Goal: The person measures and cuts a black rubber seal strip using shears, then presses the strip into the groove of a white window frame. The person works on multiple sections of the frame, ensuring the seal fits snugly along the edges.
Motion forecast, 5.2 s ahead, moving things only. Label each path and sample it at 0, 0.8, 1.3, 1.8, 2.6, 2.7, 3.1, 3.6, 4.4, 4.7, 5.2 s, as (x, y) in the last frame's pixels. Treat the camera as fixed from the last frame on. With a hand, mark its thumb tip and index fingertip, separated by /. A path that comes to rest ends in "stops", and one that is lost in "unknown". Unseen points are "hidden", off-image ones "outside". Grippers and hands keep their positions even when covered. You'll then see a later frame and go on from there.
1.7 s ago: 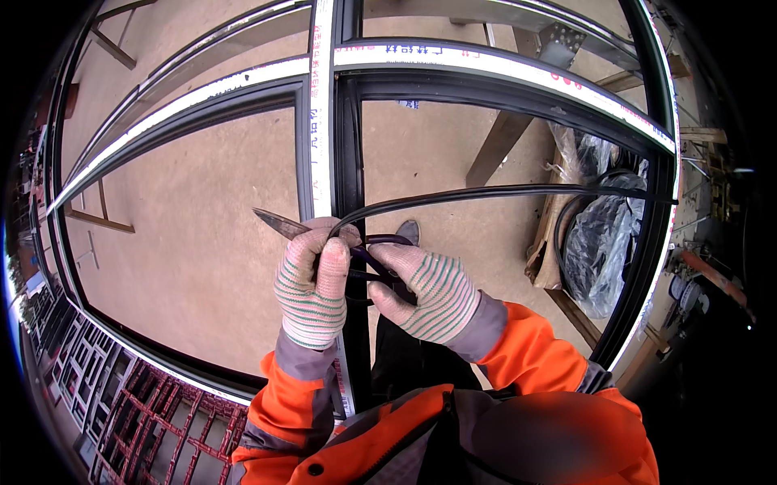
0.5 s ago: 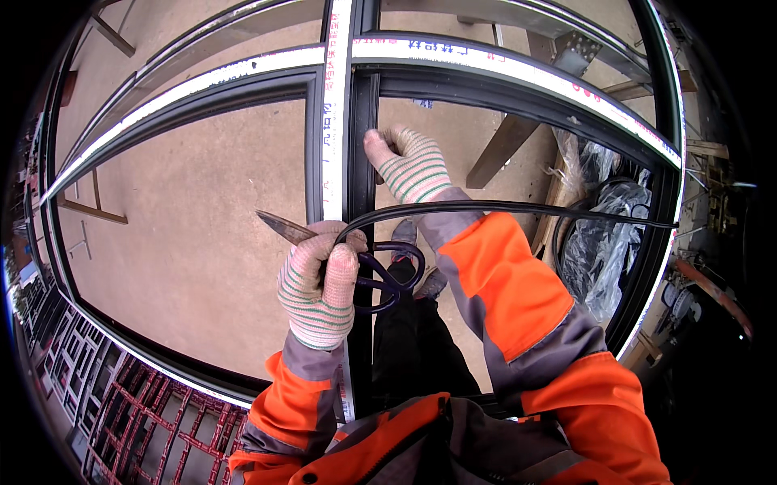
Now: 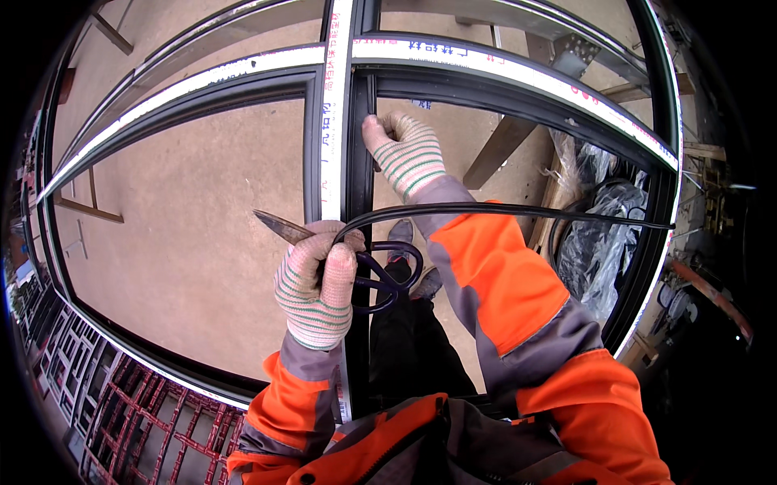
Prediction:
thin black rubber seal strip: (498, 209) (496, 206) (491, 203) (484, 207) (482, 205) (489, 206) (487, 203) (495, 202) (486, 204) (488, 197) (549, 197)
left hand: (343, 248)/(344, 242) (343, 249)/(344, 242) (344, 250)/(345, 241) (356, 247)/(350, 241) (349, 249)/(347, 240) (348, 248)/(347, 239) (345, 246)/(345, 238) (340, 247)/(342, 236) (328, 242)/(332, 229) (322, 232)/(332, 224) (356, 236)/(365, 237)
right hand: (362, 122)/(369, 136) (359, 97)/(365, 111) (376, 81)/(370, 104) (398, 79)/(390, 113) (367, 81)/(379, 83) (371, 79)/(381, 82) (366, 88)/(371, 94) (364, 143)/(363, 161) (353, 177)/(352, 194) (351, 333)/(361, 339) (416, 342)/(418, 335)

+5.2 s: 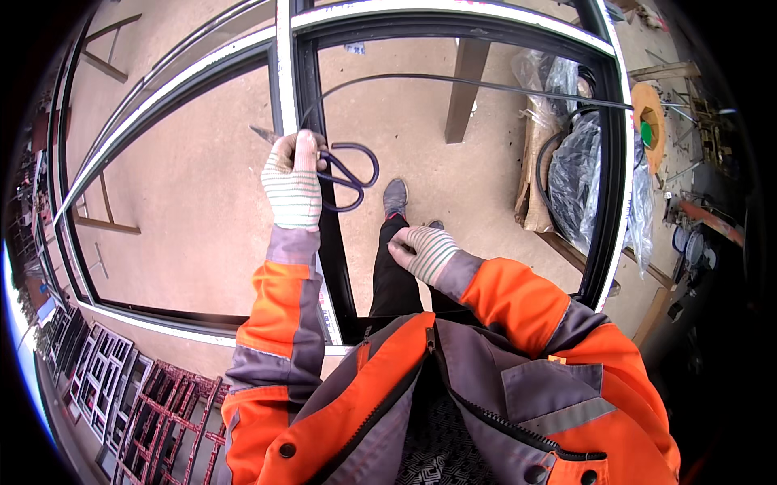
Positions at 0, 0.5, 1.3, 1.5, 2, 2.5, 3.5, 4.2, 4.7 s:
purple-handled shears: (313, 159) (414, 294) (459, 339) (441, 345) (504, 355) (618, 404) (641, 403) (689, 352) (705, 318)
thin black rubber seal strip: (461, 80) (523, 190) (553, 190) (536, 229) (552, 247) (577, 327) (642, 296) (662, 293) (669, 283)
left hand: (309, 134)/(320, 140) (417, 272)/(421, 273) (467, 328)/(472, 320) (456, 351)/(457, 346) (463, 384)/(461, 371) (567, 403)/(564, 393) (710, 237)/(709, 237) (723, 316)/(715, 308) (698, 338)/(693, 331)
right hand: (393, 250)/(397, 248) (426, 315)/(437, 288) (456, 359)/(472, 338) (444, 359)/(461, 339) (491, 371)/(482, 358) (608, 408)/(599, 404) (644, 399)/(644, 397) (689, 345)/(684, 345) (705, 319)/(696, 317)

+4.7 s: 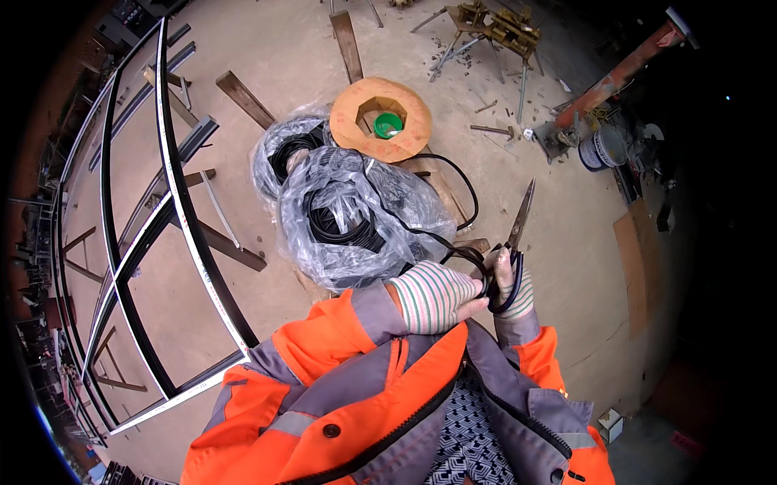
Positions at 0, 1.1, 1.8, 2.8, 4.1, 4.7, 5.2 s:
purple-handled shears: (511, 246) (480, 207) (508, 230) (509, 245) (479, 228) (479, 230) (472, 233)
thin black rubber seal strip: (452, 251) (460, 267) (426, 189) (403, 142) stops
wide black rubber seal strip: hidden hidden hidden hidden (369, 228) (372, 226) (337, 211)
left hand: (481, 303)/(461, 299) (444, 275)/(448, 248) (421, 185)/(418, 184) (340, 243)/(340, 249) (372, 240)/(366, 239) (377, 238)/(367, 239) (362, 251)/(363, 257)
right hand: (497, 251)/(484, 265) (446, 230)/(452, 238) (484, 236)/(485, 241) (494, 248)/(498, 252) (477, 240)/(487, 229) (477, 239)/(484, 234) (457, 244)/(463, 246)

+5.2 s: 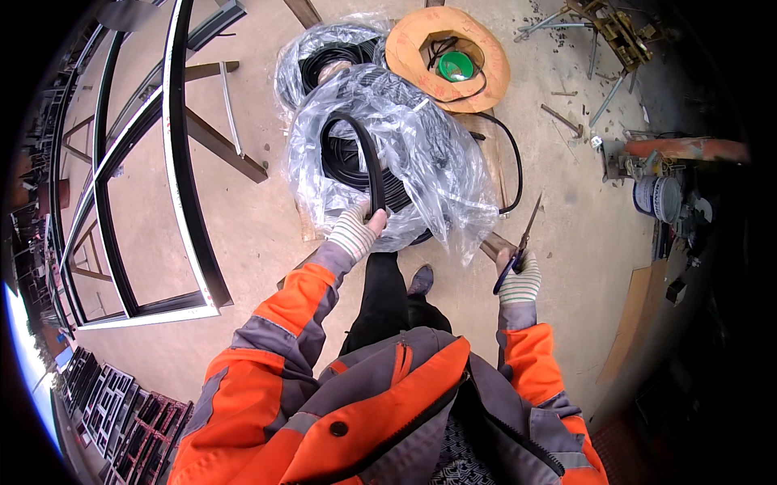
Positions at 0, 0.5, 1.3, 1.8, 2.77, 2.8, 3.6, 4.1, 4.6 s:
purple-handled shears: (522, 245) (442, 298) (303, 388) (337, 322) (267, 313) (256, 320) (212, 372) (257, 372) (231, 365)
wide black rubber seal strip: (368, 152) (401, 299) (327, 406) (254, 356) (245, 323) (236, 325) (225, 388) (223, 372) (202, 369)
left hand: (383, 213)/(381, 219) (428, 364)/(432, 361) (301, 382)/(299, 363) (203, 370)/(218, 369) (226, 399)/(224, 385) (228, 398)/(217, 383) (225, 376)/(205, 373) (178, 374)/(191, 363) (203, 426)/(205, 415)
right hand: (500, 249)/(505, 254) (424, 313)/(413, 321) (300, 408)/(313, 403) (310, 324)/(321, 319) (235, 339)/(257, 331) (230, 346)/(248, 337) (230, 394)/(233, 370) (263, 381)/(261, 359) (244, 364)/(222, 352)

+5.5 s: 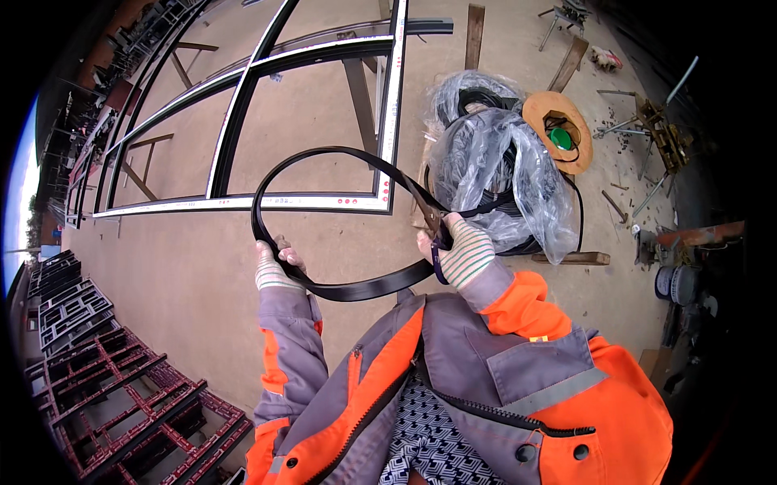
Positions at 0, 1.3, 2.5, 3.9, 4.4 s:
purple-handled shears: (433, 223) (346, 222) (326, 146) (388, 128) (347, 116)
wide black rubber seal strip: (352, 291) (313, 205) (214, 128) (238, 133) (238, 148)
left hand: (257, 240)/(280, 236) (344, 237)/(373, 242) (142, 141)/(150, 150) (110, 153)/(111, 169) (105, 180)/(107, 191)
right hand: (422, 237)/(440, 228) (320, 238)/(329, 233) (313, 162)/(322, 154) (391, 138)/(400, 125) (355, 128)/(364, 118)

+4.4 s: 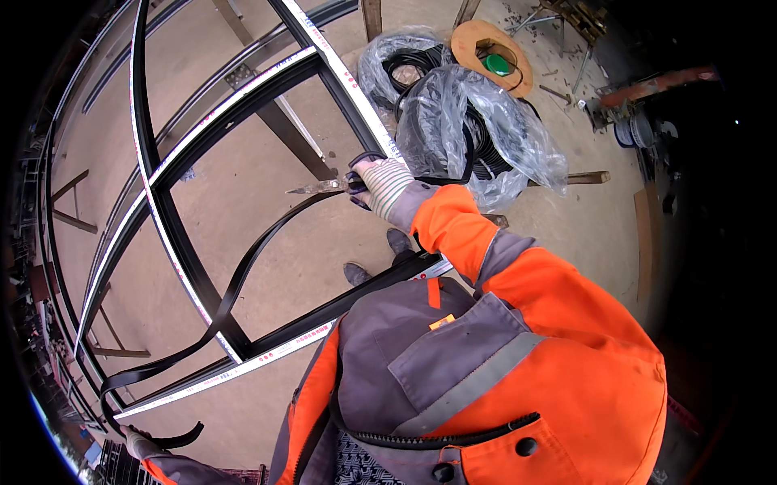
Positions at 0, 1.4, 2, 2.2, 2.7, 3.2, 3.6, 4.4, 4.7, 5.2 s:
purple-handled shears: (338, 186) (283, 196) (379, 167) (375, 169) (375, 171) (369, 180) (371, 179) (376, 175) (376, 176) (368, 186)
wide black rubber seal strip: (231, 297) (259, 335) (261, 330) (248, 334) (264, 332) (274, 324) (267, 319) (261, 321) (262, 318) (265, 309)
left hand: (120, 420)/(132, 426) (179, 445)/(190, 449) (167, 397)/(161, 395) (166, 402)/(153, 391) (159, 398)/(155, 399) (176, 396)/(162, 388) (184, 397)/(160, 379) (191, 376)/(167, 372) (187, 368)/(169, 360) (176, 351)/(161, 339)
right hand: (359, 196)/(359, 176) (303, 198)/(303, 183) (392, 171)/(390, 157) (390, 173)/(389, 157) (390, 178)/(387, 161) (387, 186)/(387, 170) (387, 185)/(390, 172) (390, 183)/(391, 166) (388, 184)/(388, 168) (384, 193)/(389, 177)

